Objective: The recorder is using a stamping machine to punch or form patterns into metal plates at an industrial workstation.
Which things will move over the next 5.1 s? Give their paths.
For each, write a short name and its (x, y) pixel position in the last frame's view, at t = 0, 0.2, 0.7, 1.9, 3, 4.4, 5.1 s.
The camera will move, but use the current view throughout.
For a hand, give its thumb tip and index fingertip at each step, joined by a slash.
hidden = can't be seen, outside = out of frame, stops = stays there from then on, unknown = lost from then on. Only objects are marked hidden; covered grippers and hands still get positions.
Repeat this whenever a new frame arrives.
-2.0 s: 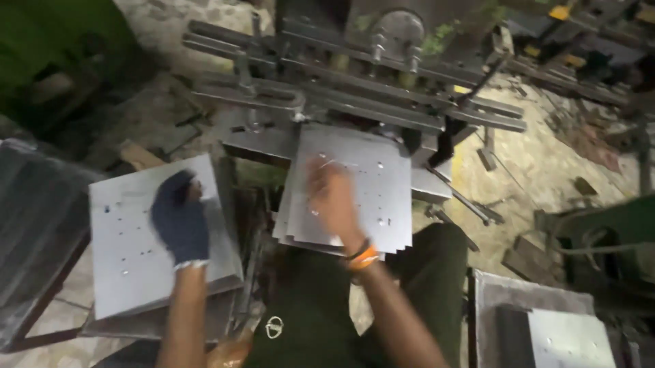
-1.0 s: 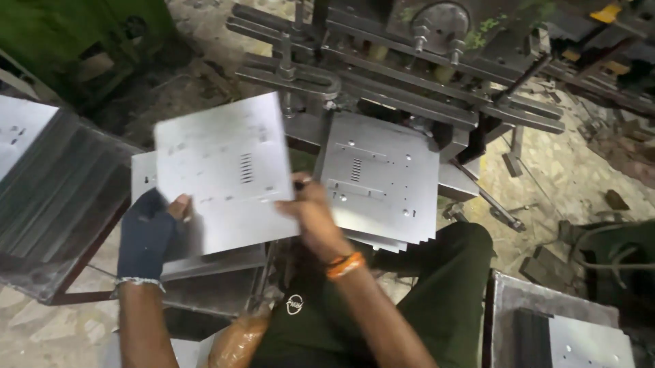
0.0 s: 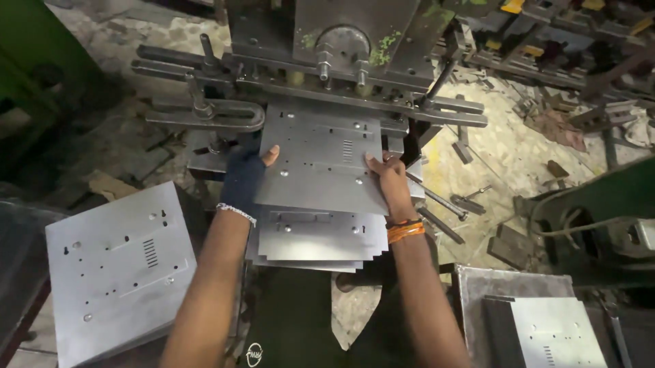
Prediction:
perforated square metal plate: (322, 158) (321, 157) (322, 164) (328, 156) (316, 199) stops
perforated square metal plate: (121, 271) (121, 271) (121, 271) (121, 271) (121, 271) (130, 263) (125, 258)
left hand: (280, 149)/(269, 142) (276, 149)/(274, 145) (265, 156)/(276, 163) (285, 136)/(283, 138) (223, 184)/(218, 172) (94, 266)/(70, 285) (72, 267)/(47, 271)
right hand: (366, 155)/(371, 170) (368, 154)/(370, 164) (355, 163)/(372, 170) (371, 151)/(369, 149) (367, 170)/(380, 154) (183, 255)/(192, 237) (178, 251)/(192, 227)

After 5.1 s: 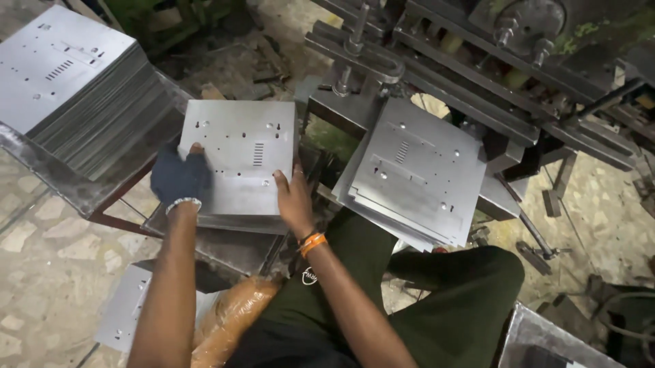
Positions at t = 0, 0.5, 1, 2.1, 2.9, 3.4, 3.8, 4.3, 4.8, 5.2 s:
perforated square metal plate: (238, 157) (235, 156) (330, 184) (442, 149) (418, 207) (441, 178) (443, 152) (437, 150) (418, 218) (418, 218)
left hand: (200, 146)/(179, 141) (184, 156)/(175, 184) (283, 182)/(276, 156) (410, 122)/(398, 125) (377, 136)/(399, 140) (406, 162)/(405, 164) (403, 120)/(394, 119) (398, 119)/(393, 126) (359, 137)/(358, 134) (184, 169)/(157, 164)
right hand: (278, 171)/(293, 157) (262, 186)/(285, 170) (379, 213)/(377, 196) (494, 166)/(489, 170) (437, 174)/(452, 139) (501, 199)/(508, 192) (498, 170)/(494, 173) (489, 169)/(493, 172) (487, 181)/(515, 175) (276, 194)/(306, 177)

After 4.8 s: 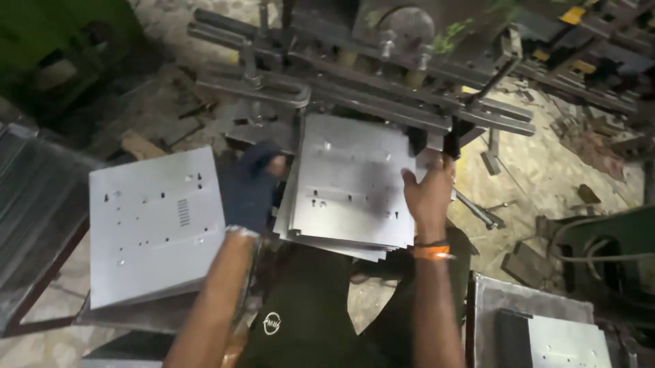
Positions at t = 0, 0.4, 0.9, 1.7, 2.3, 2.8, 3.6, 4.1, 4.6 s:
perforated square metal plate: (157, 225) (157, 225) (151, 220) (371, 150) (365, 145) (364, 142) (372, 182) (367, 142) (367, 141)
left hand: (276, 158)/(276, 155) (98, 235)/(65, 237) (88, 236)/(82, 258) (335, 140)/(331, 138) (322, 132)/(315, 139) (311, 131)/(318, 138) (327, 182)/(334, 183) (317, 127)/(309, 137) (315, 124)/(316, 132)
right hand: (407, 170)/(428, 160) (208, 234)/(239, 207) (190, 245)/(214, 213) (420, 160)/(417, 159) (411, 153)/(407, 150) (394, 149)/(423, 149) (408, 181)/(432, 153) (410, 143)/(410, 157) (409, 144)/(402, 143)

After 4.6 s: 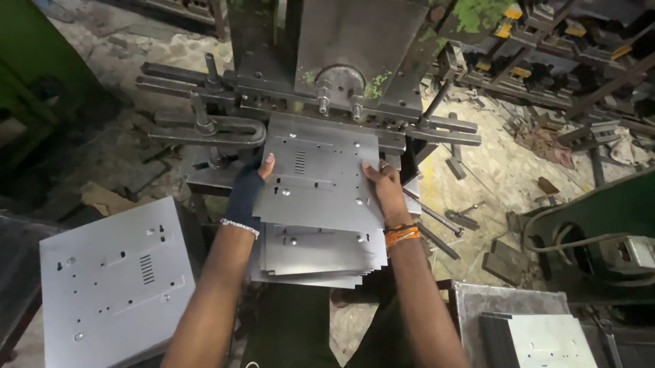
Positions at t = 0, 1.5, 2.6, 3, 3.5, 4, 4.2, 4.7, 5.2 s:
perforated square metal plate: (320, 171) (307, 241) stops
perforated square metal plate: (118, 283) (130, 276) (325, 175) (322, 173) (322, 170) (310, 206) (313, 244) (335, 196) (324, 179)
left hand: (272, 157)/(275, 164) (126, 271)/(128, 268) (291, 169)/(287, 158) (283, 165)/(277, 157) (282, 162)/(278, 156) (256, 179)/(301, 181) (262, 187)/(307, 194) (296, 180)/(303, 182) (284, 155)/(263, 144)
right hand: (364, 164)/(359, 163) (191, 293)/(184, 274) (372, 178)/(375, 182) (368, 175)/(377, 187) (368, 173)/(366, 175) (355, 188)/(362, 162) (317, 208)/(308, 160) (384, 189)/(394, 181) (371, 173)/(372, 167)

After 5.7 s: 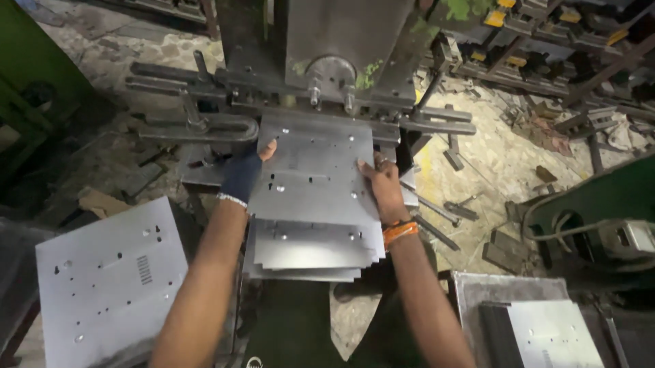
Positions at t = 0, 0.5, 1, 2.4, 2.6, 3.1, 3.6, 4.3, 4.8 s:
perforated square metal plate: (315, 169) (309, 255) stops
perforated square metal plate: (113, 284) (113, 284) (104, 287) (286, 238) (284, 233) (319, 180) (301, 175) (295, 211) (312, 236)
left hand: (270, 142)/(258, 134) (236, 204)/(223, 196) (44, 328)/(18, 328) (243, 247)/(239, 224) (253, 241)/(251, 225) (293, 183)/(291, 182) (266, 172)/(262, 171) (251, 194)/(275, 195) (274, 231)/(285, 225)
right hand: (361, 160)/(362, 152) (371, 206)/(378, 198) (169, 293)/(191, 259) (344, 233)/(354, 221) (339, 234)/(345, 223) (369, 185)/(365, 177) (349, 177)/(351, 180) (339, 194)/(342, 181) (309, 210)/(323, 164)

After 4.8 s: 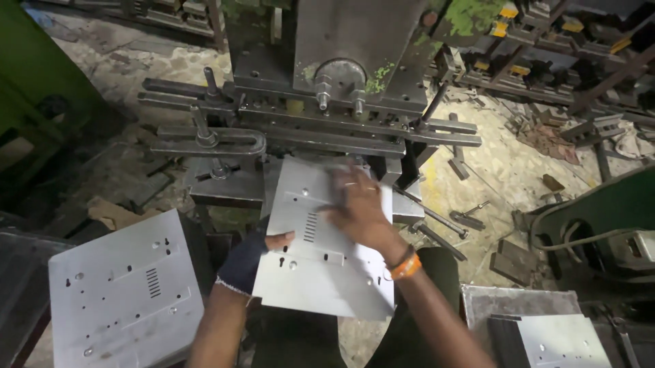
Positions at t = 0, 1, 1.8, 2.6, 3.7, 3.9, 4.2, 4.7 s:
perforated square metal plate: (327, 239) (320, 180) (297, 241) (297, 241) (297, 241) (297, 241) (297, 241) hidden
perforated square metal plate: (125, 294) (125, 294) (125, 294) (114, 285) (314, 183) (314, 182) (316, 180) (314, 249)
left hand: (288, 236)/(298, 230) (277, 163)/(273, 162) (123, 256)/(115, 248) (65, 336)/(58, 304) (275, 175)/(273, 169) (275, 174)/(272, 170) (273, 171)/(271, 174) (236, 208)/(268, 201)
right hand: (323, 215)/(337, 170) (367, 180)/(364, 172) (230, 250)/(229, 225) (175, 295)/(176, 267) (356, 176)/(357, 174) (356, 175)/(357, 178) (353, 170)/(364, 168) (312, 210)/(297, 177)

